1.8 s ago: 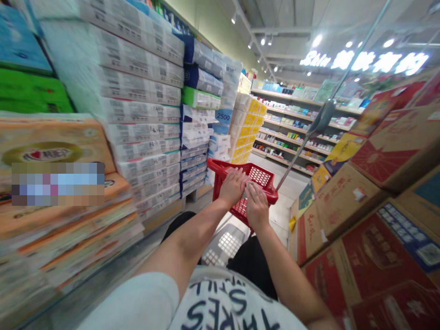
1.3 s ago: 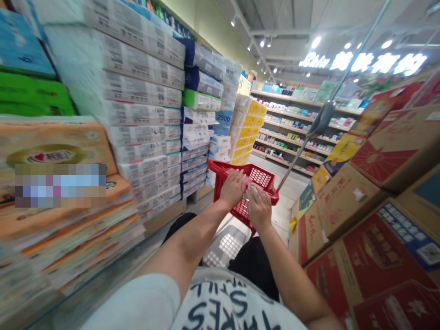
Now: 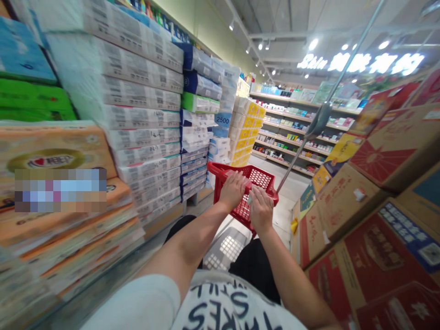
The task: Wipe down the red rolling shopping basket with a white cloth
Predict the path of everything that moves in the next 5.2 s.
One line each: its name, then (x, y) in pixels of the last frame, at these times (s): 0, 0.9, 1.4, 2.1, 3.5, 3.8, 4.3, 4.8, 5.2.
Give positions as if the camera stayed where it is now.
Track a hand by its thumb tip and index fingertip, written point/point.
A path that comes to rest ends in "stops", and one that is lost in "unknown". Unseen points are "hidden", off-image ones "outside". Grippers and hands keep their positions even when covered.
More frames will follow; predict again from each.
white cloth: (250, 197) (250, 199) (252, 202) (249, 199) (254, 209) (252, 202) (249, 199) (237, 201) (238, 202)
left hand: (244, 185)/(245, 177) (244, 185)/(246, 177) (244, 184)/(246, 177) (244, 185)/(245, 177) (239, 183)/(241, 175) (239, 183)/(241, 175) (242, 186)/(245, 179) (234, 188)/(239, 181) (233, 186)/(238, 180)
right hand: (254, 199)/(248, 190) (253, 199)/(248, 191) (257, 192)/(254, 186) (254, 198)/(250, 192) (257, 190)/(255, 192) (257, 196)/(253, 191) (254, 193)/(253, 190) (242, 196)/(241, 192) (242, 192)/(242, 189)

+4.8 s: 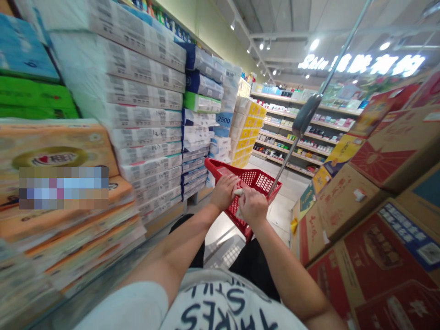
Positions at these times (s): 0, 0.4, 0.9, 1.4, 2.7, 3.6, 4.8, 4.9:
white cloth: (239, 201) (239, 202) (240, 202) (245, 206) (242, 179) (246, 179) (243, 178) (246, 181)
right hand: (244, 196)/(243, 191) (244, 191)/(244, 189) (244, 191)/(245, 191) (244, 185)/(242, 186) (246, 194)/(246, 184) (241, 198)/(246, 185) (246, 200)/(248, 188) (246, 200)/(248, 188)

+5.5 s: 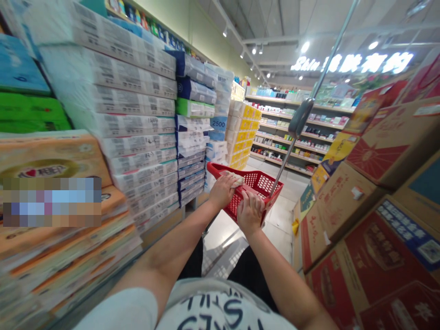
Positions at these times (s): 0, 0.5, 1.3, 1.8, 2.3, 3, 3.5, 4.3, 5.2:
white cloth: (236, 182) (241, 183) (235, 180) (236, 181) (240, 183) (242, 184) (239, 184) (241, 185) (247, 187)
left hand: (235, 187)/(240, 180) (236, 188)/(241, 181) (232, 186)/(238, 179) (234, 187)/(240, 179) (234, 188)/(241, 180) (236, 190)/(243, 182) (236, 190)/(244, 182) (236, 190)/(242, 182) (244, 195)/(247, 182)

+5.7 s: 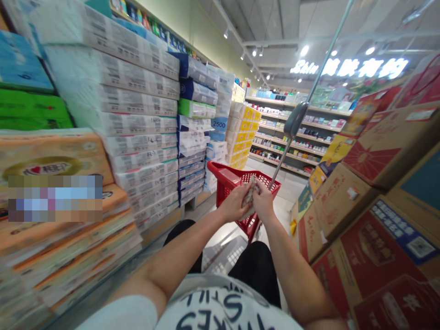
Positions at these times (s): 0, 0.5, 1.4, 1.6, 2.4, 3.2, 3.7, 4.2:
white cloth: (250, 192) (247, 197) (237, 188) (233, 187) (233, 188) (234, 187) (234, 190) (237, 191)
left hand: (251, 204)/(252, 182) (246, 200)/(248, 189) (230, 190)/(235, 179) stops
right hand: (255, 188)/(253, 177) (252, 192)/(245, 187) (237, 189)/(237, 183) (233, 191)/(231, 183) (234, 192)/(231, 184) (236, 188)/(234, 182) (236, 195)/(231, 188) (239, 195)/(236, 186)

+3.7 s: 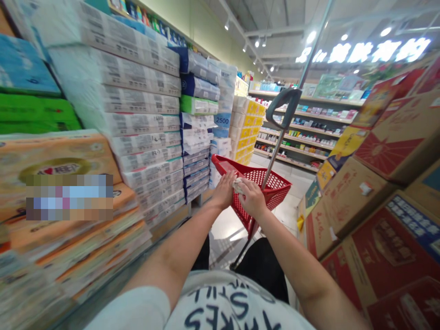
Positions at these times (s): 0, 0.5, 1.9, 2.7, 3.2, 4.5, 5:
right hand: (241, 192)/(236, 185) (244, 192)/(240, 183) (243, 192)/(239, 189) (236, 188)/(238, 183) (237, 186)/(237, 181) (233, 187)/(235, 179) (236, 185)/(238, 185)

